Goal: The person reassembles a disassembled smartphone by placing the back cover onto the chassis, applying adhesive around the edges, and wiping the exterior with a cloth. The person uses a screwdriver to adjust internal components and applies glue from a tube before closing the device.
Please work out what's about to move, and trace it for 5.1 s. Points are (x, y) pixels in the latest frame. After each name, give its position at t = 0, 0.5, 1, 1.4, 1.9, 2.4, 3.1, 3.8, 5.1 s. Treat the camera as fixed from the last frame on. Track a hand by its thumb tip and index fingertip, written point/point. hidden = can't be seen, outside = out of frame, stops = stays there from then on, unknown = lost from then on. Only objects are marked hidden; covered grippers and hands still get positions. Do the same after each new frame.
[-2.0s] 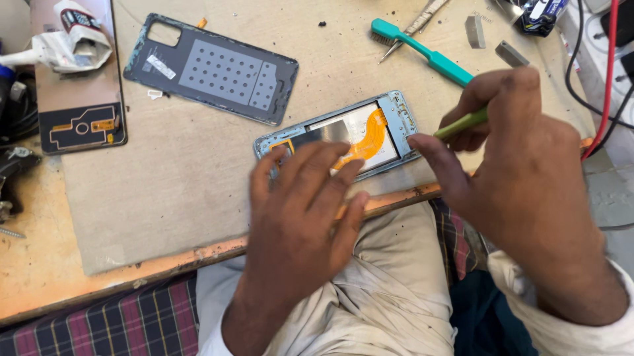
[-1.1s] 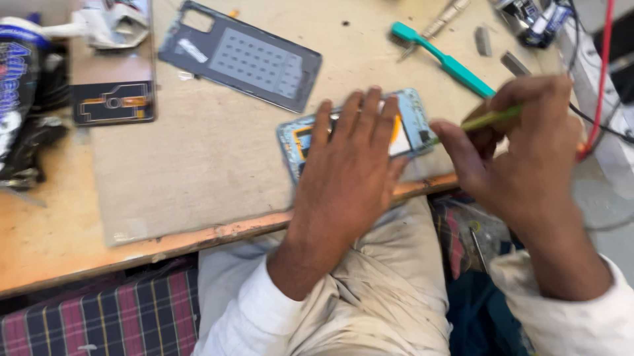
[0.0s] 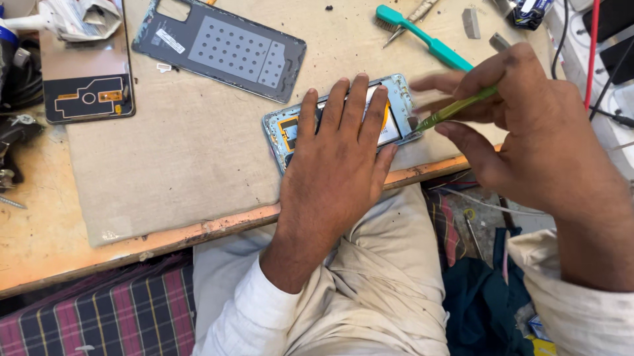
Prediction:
green precision screwdriver: (456, 108) (500, 101) (501, 100) (501, 102) (532, 95) (516, 101) (512, 100) (493, 93) (478, 103)
left hand: (393, 150)/(376, 90) (389, 153)/(414, 121) (394, 150)/(419, 123) (397, 150)/(419, 125) (391, 152)/(417, 125) (389, 152)/(416, 124) (390, 150)/(416, 125) (390, 158)/(400, 113) (391, 158)/(397, 114)
right hand: (428, 123)/(467, 82) (492, 98)/(537, 75) (482, 100)/(535, 83) (482, 104)/(536, 86) (494, 107)/(556, 78) (486, 111)/(546, 93) (479, 113)/(548, 88) (438, 106)/(500, 54) (445, 118)/(492, 73)

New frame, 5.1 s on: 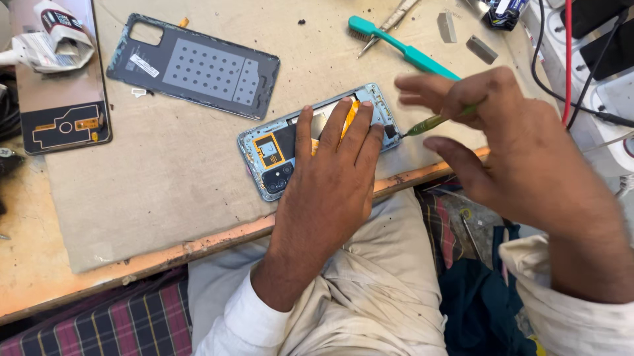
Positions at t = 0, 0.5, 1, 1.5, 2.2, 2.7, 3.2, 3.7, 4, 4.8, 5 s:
green precision screwdriver: (444, 118) (475, 92) (455, 84) (438, 77) (426, 79) (428, 71) (420, 90) (422, 89) (412, 85) (446, 65) (444, 65)
left hand: (371, 170)/(374, 126) (370, 166)/(371, 117) (373, 160)/(375, 115) (375, 161)/(374, 115) (371, 163)/(367, 122) (367, 161)/(364, 122) (369, 162)/(364, 121) (369, 163)/(364, 121) (368, 161)/(363, 121) (392, 151)/(367, 94) (391, 149)/(367, 97)
right hand: (415, 132)/(452, 90) (461, 89)/(508, 72) (437, 92)/(489, 67) (426, 101)/(468, 58) (382, 90)/(434, 29) (393, 89)/(447, 43) (390, 95)/(447, 48) (401, 95)/(442, 56) (386, 102)/(415, 53) (429, 70)/(479, 43) (425, 71)/(475, 44)

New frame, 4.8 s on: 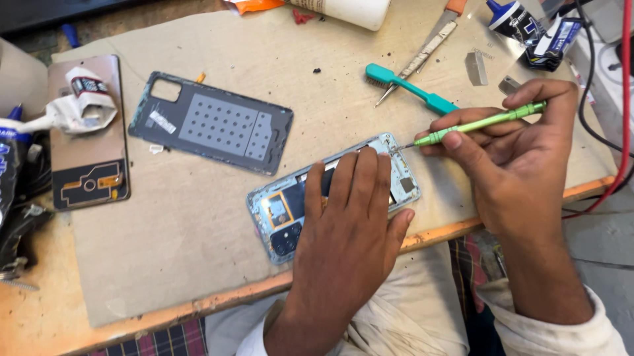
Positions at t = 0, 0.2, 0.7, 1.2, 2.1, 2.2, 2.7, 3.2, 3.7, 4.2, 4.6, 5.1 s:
green precision screwdriver: (474, 126) (471, 123) (449, 133) (412, 135) (409, 146) (414, 133) (395, 157) (485, 110) (474, 104) (434, 102) (415, 108) (395, 123)
left hand: (410, 217)/(382, 157) (409, 214)/(382, 158) (405, 217)/(377, 160) (403, 223)/(371, 182) (403, 225)/(371, 180) (403, 224)/(371, 179) (403, 225)/(374, 177) (415, 210)/(379, 145) (419, 203)/(384, 139) (410, 213)/(375, 152) (402, 221)/(370, 174) (402, 219)/(368, 169)
right hand: (453, 130)/(513, 104) (449, 130)/(509, 106) (425, 142)/(474, 109) (388, 137)/(425, 98) (389, 159)/(422, 118) (393, 141)/(432, 105) (380, 161)/(402, 132) (470, 100)/(525, 70) (443, 108)/(504, 73) (398, 110)/(455, 63) (389, 119)/(431, 69) (382, 131)/(397, 90)

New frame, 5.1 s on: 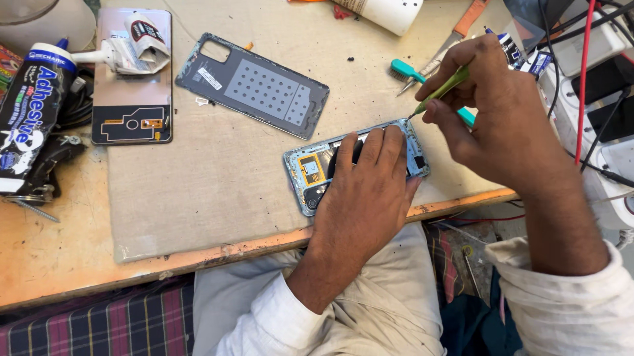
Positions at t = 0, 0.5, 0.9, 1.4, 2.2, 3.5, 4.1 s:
green precision screwdriver: (444, 89) (447, 81) (457, 80) (450, 85) (448, 87) (337, 47) (337, 47)
right hand: (421, 103)/(447, 65) (415, 92)/(457, 52) (434, 91)/(478, 57) (418, 90)/(469, 52) (424, 99)/(459, 61) outside (555, 330)/(390, 260)

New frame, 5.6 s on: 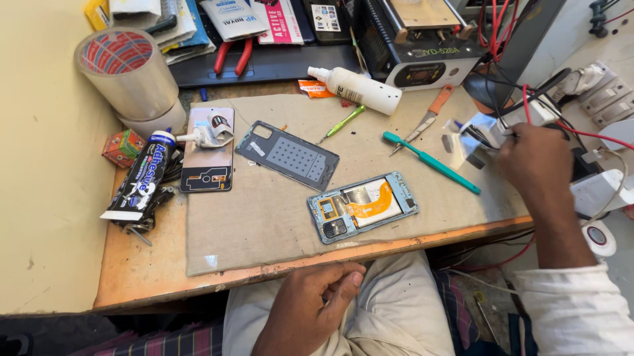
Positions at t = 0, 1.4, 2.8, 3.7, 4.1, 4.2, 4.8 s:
small black adhesive tube with blue nozzle: (487, 133) (467, 191) (442, 293) (367, 167) (348, 176) (347, 177) (341, 172)
clear plastic film: (459, 143) (362, 152) (355, 153) stops
left hand: (358, 279)/(361, 271) (411, 156)/(396, 150) (451, 270)/(444, 261) (327, 225)/(286, 163) (336, 240)/(285, 169) stops
right hand: (507, 139)/(510, 132) (498, 176)/(500, 170) (469, 287)/(462, 266) (389, 168)/(377, 156) (366, 174)/(357, 166) (364, 174)/(355, 165) (356, 170)/(350, 156)

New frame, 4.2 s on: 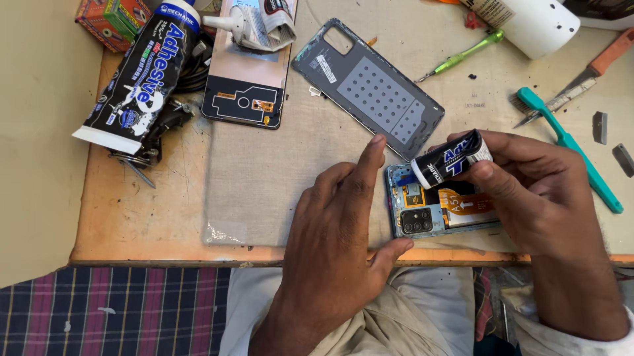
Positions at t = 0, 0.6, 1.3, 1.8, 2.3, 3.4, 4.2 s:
small black adhesive tube with blue nozzle: (448, 161) (445, 153) (451, 144) (463, 145) (488, 145) (552, 148) (593, 156)
left hand: (409, 251)/(369, 137) (408, 250)/(368, 141) (408, 252)/(405, 217) (406, 250)/(397, 208) (407, 248)/(396, 208) (400, 249)/(390, 213) (394, 252)/(378, 221)
right hand: (477, 164)/(459, 142) (467, 156)/(460, 128) (471, 150)/(469, 121) (482, 150)/(480, 123) (511, 151)/(505, 127) (571, 153)/(572, 133) (615, 162)/(624, 138)

